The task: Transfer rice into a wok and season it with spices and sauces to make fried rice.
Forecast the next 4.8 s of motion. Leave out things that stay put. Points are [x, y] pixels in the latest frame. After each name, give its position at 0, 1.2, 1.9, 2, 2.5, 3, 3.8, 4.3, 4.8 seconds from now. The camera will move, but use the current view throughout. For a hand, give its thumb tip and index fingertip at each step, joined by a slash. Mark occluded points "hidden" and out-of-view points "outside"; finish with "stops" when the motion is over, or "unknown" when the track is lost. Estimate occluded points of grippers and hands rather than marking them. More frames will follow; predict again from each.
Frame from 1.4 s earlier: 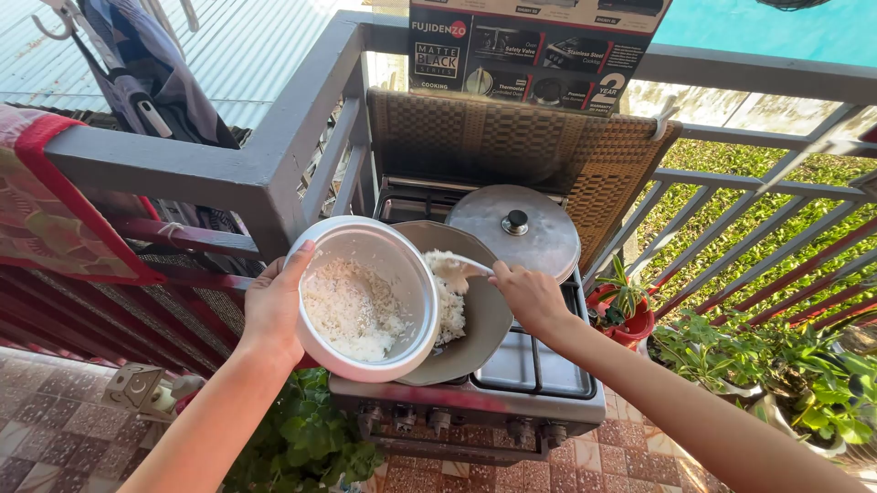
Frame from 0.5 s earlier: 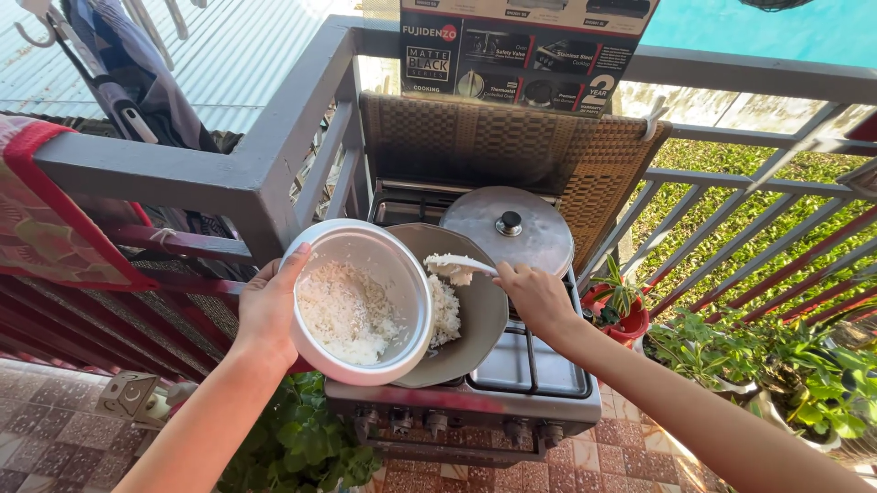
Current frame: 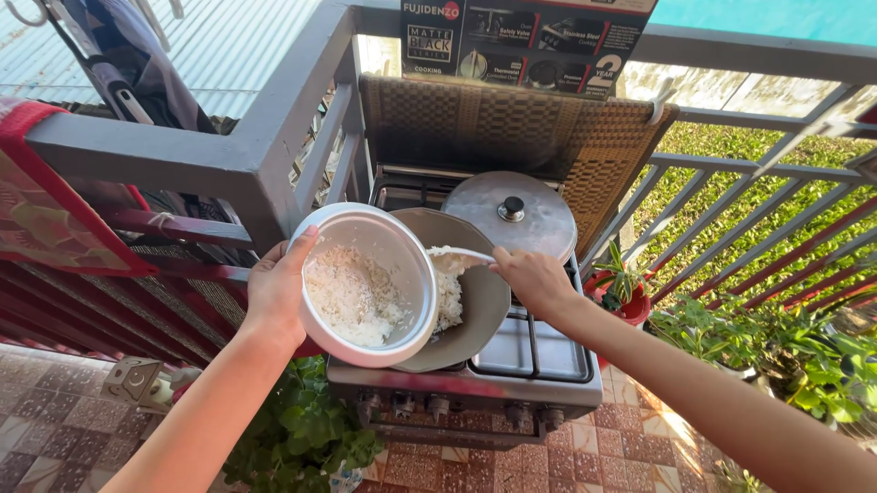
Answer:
white rice pot: [363, 285] [387, 276] [398, 270] [395, 265] [400, 266] [393, 262] [397, 265] [394, 264] [391, 257]
white plastic rice paddle: [459, 256] [392, 244] [400, 278] [387, 266] [396, 294] [420, 267] [399, 281] [396, 251] [406, 236]
left hand: [310, 233]/[309, 250] [333, 218]/[334, 235] [351, 218]/[348, 237] [355, 210]/[354, 230] [368, 213]/[363, 237] [365, 209]/[352, 242] [362, 212]/[357, 239] [370, 211]/[370, 233] [372, 204]/[374, 221]
right hand: [492, 268]/[509, 264] [430, 271]/[440, 269] [448, 287]/[444, 270] [429, 279]/[435, 262] [426, 310]/[438, 303] [459, 280]/[473, 273] [431, 296]/[450, 291] [420, 268]/[436, 272] [430, 248]/[441, 263]

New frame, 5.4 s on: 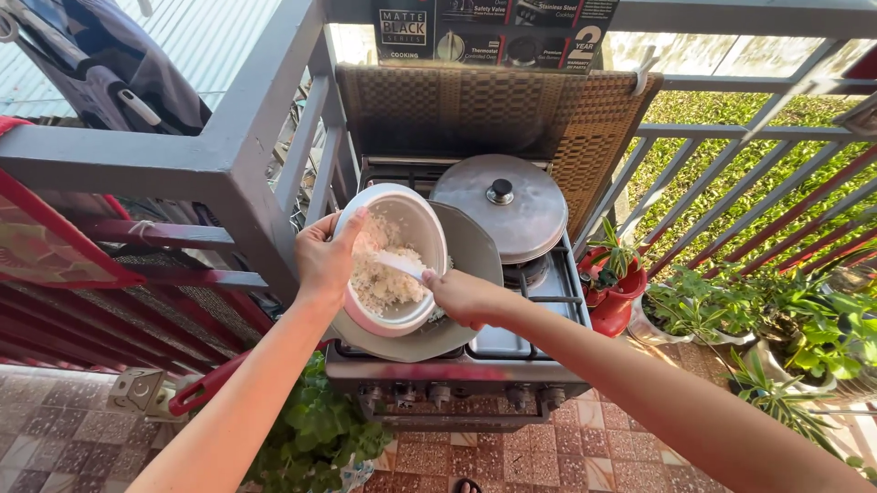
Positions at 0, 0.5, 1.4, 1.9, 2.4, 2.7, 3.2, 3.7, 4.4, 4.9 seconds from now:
white plastic rice paddle: [397, 263] [389, 260] [395, 293] [416, 251] [412, 275] [398, 266] [402, 286] [406, 266] [423, 257] [424, 281]
left hand: [362, 212]/[364, 227] [358, 208]/[366, 218] [363, 210]/[367, 219] [381, 223]/[374, 239] [389, 229]/[374, 246] [396, 229]/[386, 239] [390, 227]/[377, 238] [393, 225]/[382, 233] [398, 231]/[386, 237] [403, 236]/[394, 236]
right hand: [425, 270]/[447, 311] [421, 269]/[447, 309] [421, 298]/[444, 314] [438, 255]/[462, 282] [436, 271]/[474, 299] [408, 269]/[433, 285] [425, 289]/[455, 298] [422, 274]/[446, 298] [442, 263]/[466, 287] [445, 288]/[474, 307]

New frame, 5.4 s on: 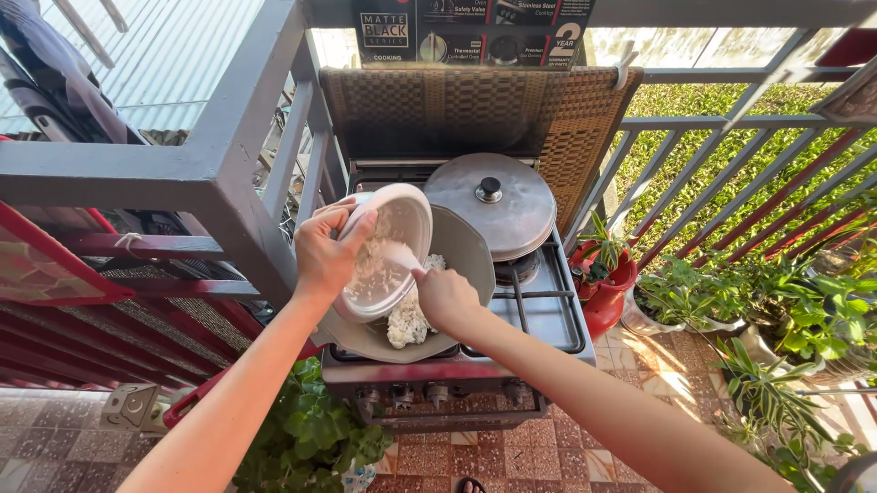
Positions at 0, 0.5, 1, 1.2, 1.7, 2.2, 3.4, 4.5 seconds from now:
white plastic rice paddle: [401, 256] [415, 241] [388, 276] [379, 275] [366, 258] [365, 266] [377, 236] [395, 253]
left hand: [370, 217]/[355, 238] [381, 220]/[364, 236] [386, 212]/[361, 239] [377, 213]/[355, 242] [342, 212]/[346, 224] [328, 208]/[332, 226] [349, 210]/[342, 235] [352, 217]/[349, 244]
right hand: [415, 270]/[429, 294] [420, 254]/[439, 249] [405, 290]/[418, 290] [404, 290]/[409, 295] [407, 271]/[403, 292] [395, 291]/[381, 251] [406, 254]/[398, 222] [427, 274]/[433, 265]

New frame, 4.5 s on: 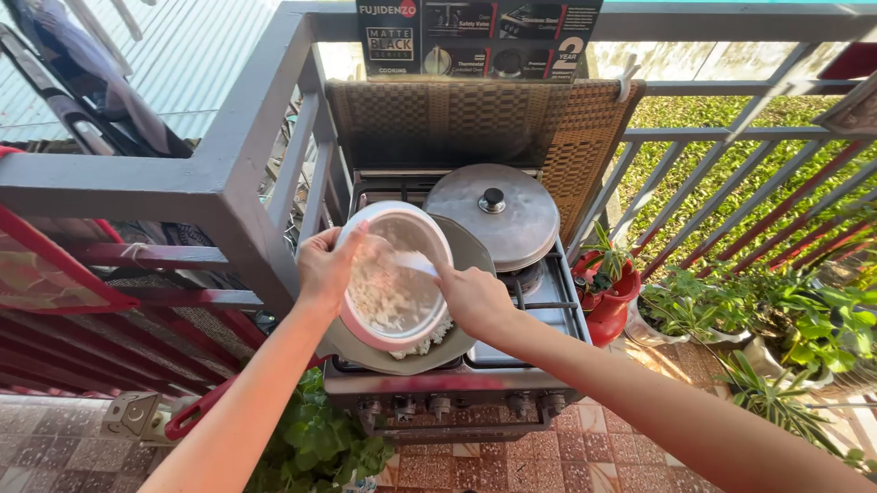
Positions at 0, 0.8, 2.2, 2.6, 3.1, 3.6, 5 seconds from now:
white rice pot: [393, 274] [391, 278] [389, 251] [389, 262] [394, 270] [401, 266] [411, 264]
white plastic rice paddle: [404, 260] [413, 260] [388, 253] [374, 275] [404, 291] [392, 283] [405, 288]
left hand: [362, 225]/[359, 251] [379, 222]/[369, 248] [352, 210]/[358, 226] [352, 217]/[361, 228] [367, 226]/[374, 229] [383, 223]/[387, 227] [415, 235]/[401, 242]
right hand: [436, 281]/[442, 272] [445, 292]/[414, 253] [421, 274]/[413, 246] [410, 302]/[390, 261] [465, 290]/[414, 278] [428, 301]/[405, 267] [431, 305]/[425, 287]

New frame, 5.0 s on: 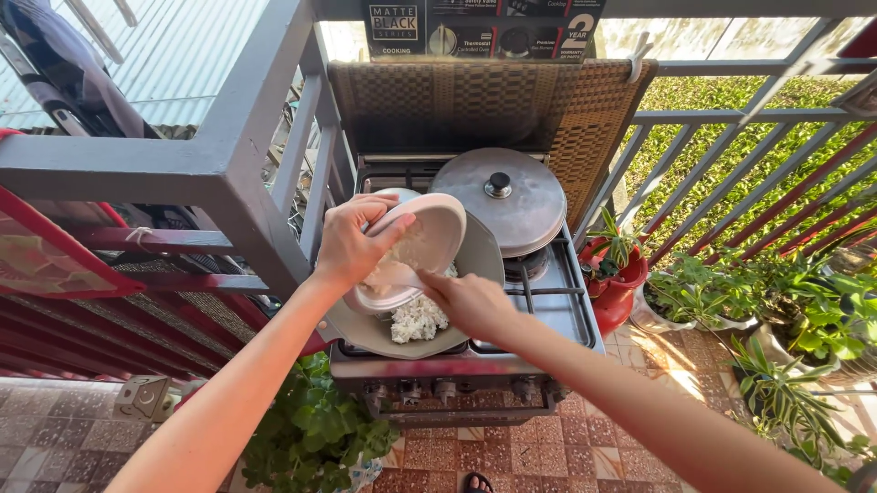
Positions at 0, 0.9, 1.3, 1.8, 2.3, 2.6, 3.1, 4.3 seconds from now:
white rice pot: [404, 249] [394, 238] [370, 216] [358, 213] [367, 242] [364, 245] [375, 255] outside
white plastic rice paddle: [399, 274] [410, 273] [412, 293] [454, 264] [418, 239] [406, 222] [431, 236] outside
left hand: [408, 219]/[394, 227] [406, 219]/[393, 221] [380, 198]/[364, 206] [361, 185]/[339, 201] [350, 189]/[342, 216] [343, 187]/[331, 220] [359, 192]/[348, 216] outside/[842, 286]
right hand: [425, 291]/[419, 273] [440, 288]/[435, 271] [453, 307]/[474, 312] [492, 288]/[506, 301] [467, 254]/[484, 292] [451, 237]/[460, 256] [469, 265]/[483, 274] outside

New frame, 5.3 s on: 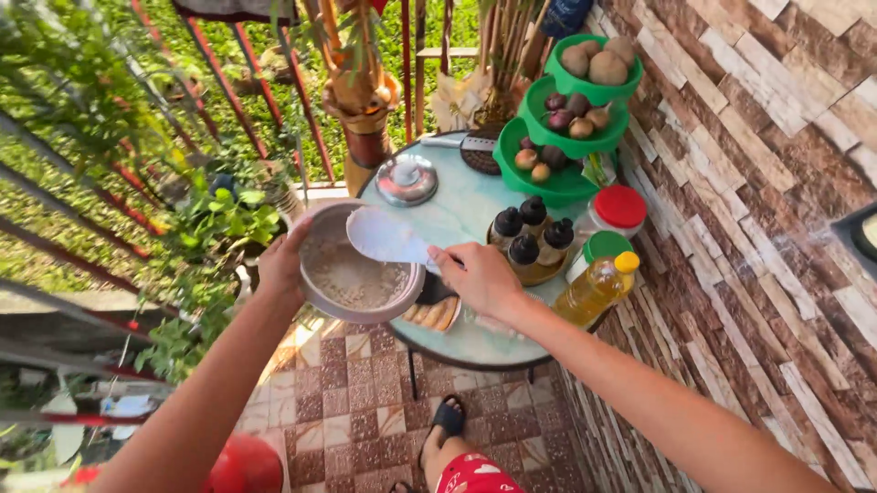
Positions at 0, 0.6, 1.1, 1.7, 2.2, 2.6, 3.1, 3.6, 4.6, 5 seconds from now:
white rice pot: [359, 262] [392, 211] [398, 218] [394, 214] [396, 218] stops
white plastic rice paddle: [388, 238] [420, 178] [408, 164] [401, 168] [398, 178] [408, 199] [405, 211] [401, 214] [403, 189] [384, 147]
black spatula: [436, 289] [436, 289] [436, 289] [436, 289] [436, 289] [436, 289] [436, 289] [441, 291] [435, 301] [412, 247]
left hand: [305, 224]/[308, 228] [358, 182]/[354, 186] [370, 191]/[366, 197] [364, 190]/[362, 199] [359, 192]/[358, 208] [378, 210]/[378, 218] [405, 234]/[415, 253] [391, 236]/[392, 254] [391, 207]/[388, 226] [373, 171]/[373, 187]
right hand: [431, 253]/[442, 274] [444, 190]/[458, 216] [427, 176]/[435, 200] [417, 181]/[424, 207] [414, 192]/[422, 221] [427, 218]/[417, 248] [411, 251]/[412, 272] [481, 299]/[476, 275] [495, 321]/[489, 290] [462, 264]/[463, 234]

